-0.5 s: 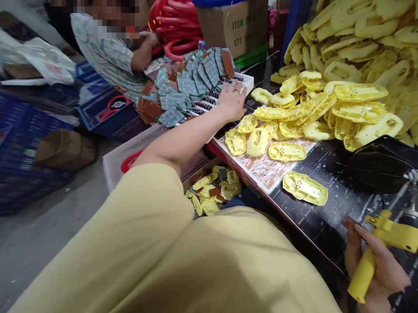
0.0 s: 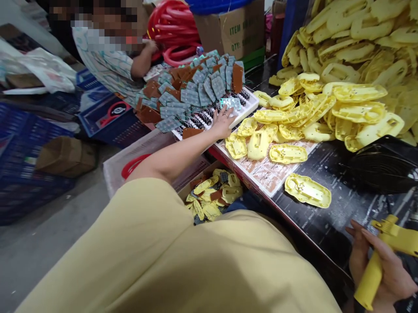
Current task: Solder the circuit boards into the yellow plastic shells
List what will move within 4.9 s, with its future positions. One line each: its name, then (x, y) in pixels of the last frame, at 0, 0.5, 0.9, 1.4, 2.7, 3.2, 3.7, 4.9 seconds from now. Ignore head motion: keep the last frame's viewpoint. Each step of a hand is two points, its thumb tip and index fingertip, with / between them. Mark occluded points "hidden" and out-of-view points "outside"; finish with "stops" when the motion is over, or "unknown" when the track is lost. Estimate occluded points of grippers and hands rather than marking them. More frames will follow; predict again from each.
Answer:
yellow soldering gun: (387, 242) (384, 239) (354, 207) (357, 220) (349, 228) (362, 230) (354, 227) (385, 231)
white foam tray of circuit boards: (212, 111) (216, 123) stops
yellow plastic shell: (308, 190) (308, 190) (309, 189) (311, 196) (309, 211) (302, 204) stops
yellow plastic shell: (236, 146) (236, 146) (236, 146) (236, 146) (310, 181) (305, 177) stops
left hand: (231, 132)/(236, 118) (241, 131)/(245, 117) (286, 184)/(292, 179) (284, 180)/(300, 185) (295, 191)/(305, 182) (244, 121)/(249, 110) (228, 117)/(231, 109) (324, 209)/(319, 217)

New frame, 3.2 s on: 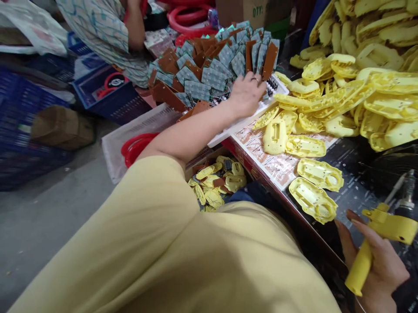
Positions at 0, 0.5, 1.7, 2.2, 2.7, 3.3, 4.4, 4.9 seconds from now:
yellow soldering gun: (379, 233) (372, 230) (417, 240) (376, 236) outside (374, 270) (371, 262) (373, 263)
left hand: (259, 106)/(266, 95) (241, 99)/(244, 92) (348, 210)/(337, 216) (358, 186)/(331, 187) (304, 188)/(303, 192) (306, 191)/(302, 193) (310, 195)/(303, 196) (309, 195)/(302, 196)
right hand: (338, 219)/(353, 207) (339, 218)/(354, 211) (340, 223)/(362, 228) (325, 221)/(340, 225) outside (354, 263)/(374, 265) (357, 261)/(364, 263) (358, 264)/(365, 266)

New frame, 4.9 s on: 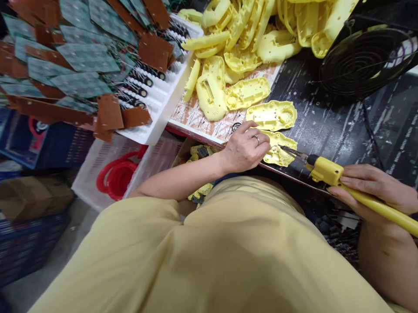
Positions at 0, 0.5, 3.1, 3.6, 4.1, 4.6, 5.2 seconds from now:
yellow soldering gun: (338, 180) (344, 182) hidden hidden hidden (363, 158) (360, 155)
brown circuit board with wires: (110, 112) (110, 112) hidden (84, 77) (218, 128) (281, 164) (289, 159)
left hand: (268, 144)/(264, 149) (268, 145)/(265, 149) (154, 114)/(146, 111) (84, 42)/(73, 62) (234, 102)/(236, 118) (274, 135)/(282, 138) (303, 134)/(294, 147)
right hand: (326, 187)/(332, 186) (330, 187)/(343, 184) unknown

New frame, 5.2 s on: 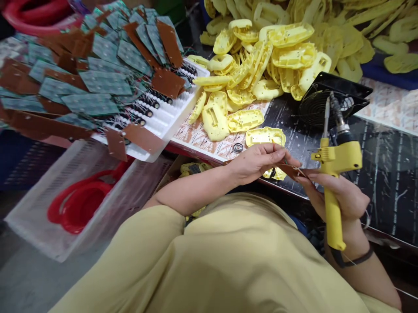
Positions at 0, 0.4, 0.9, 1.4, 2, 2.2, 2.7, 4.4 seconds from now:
yellow soldering gun: (334, 167) (317, 135) (298, 137) (355, 180) (319, 177) (321, 179) (327, 179) (327, 183)
yellow plastic shell: (265, 138) (265, 138) (274, 140) (281, 146) stops
brown circuit board with wires: (291, 170) (223, 156) hidden hidden hidden hidden hidden hidden
left hand: (299, 152)/(289, 163) (265, 128)/(256, 133) (265, 142)/(269, 145) (271, 141)/(275, 143) (274, 140)/(273, 143) (273, 140)/(273, 143) (275, 139)/(276, 140) (271, 143)/(272, 147)
right hand: (296, 174)/(298, 177) (285, 161)/(290, 149) (282, 155)/(281, 149) (341, 187)/(361, 169) (310, 174)/(316, 178) (310, 181)/(318, 182) (317, 178)/(335, 166) (310, 183)/(321, 185)

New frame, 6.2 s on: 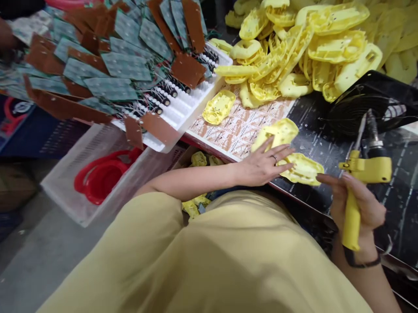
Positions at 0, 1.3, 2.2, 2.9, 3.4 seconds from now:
yellow soldering gun: hidden (347, 190) (345, 194) (346, 182) (365, 187)
yellow plastic shell: (301, 169) (310, 185) (307, 184) (296, 169) (296, 169)
yellow plastic shell: (275, 136) (283, 157) (293, 151) stops
yellow plastic shell: hidden (280, 118) (295, 126) (293, 115) (293, 114)
left hand: (275, 169)/(291, 161) (288, 174)/(287, 165) (298, 126)/(304, 119) (275, 128)/(278, 116) (177, 43)/(162, 50)

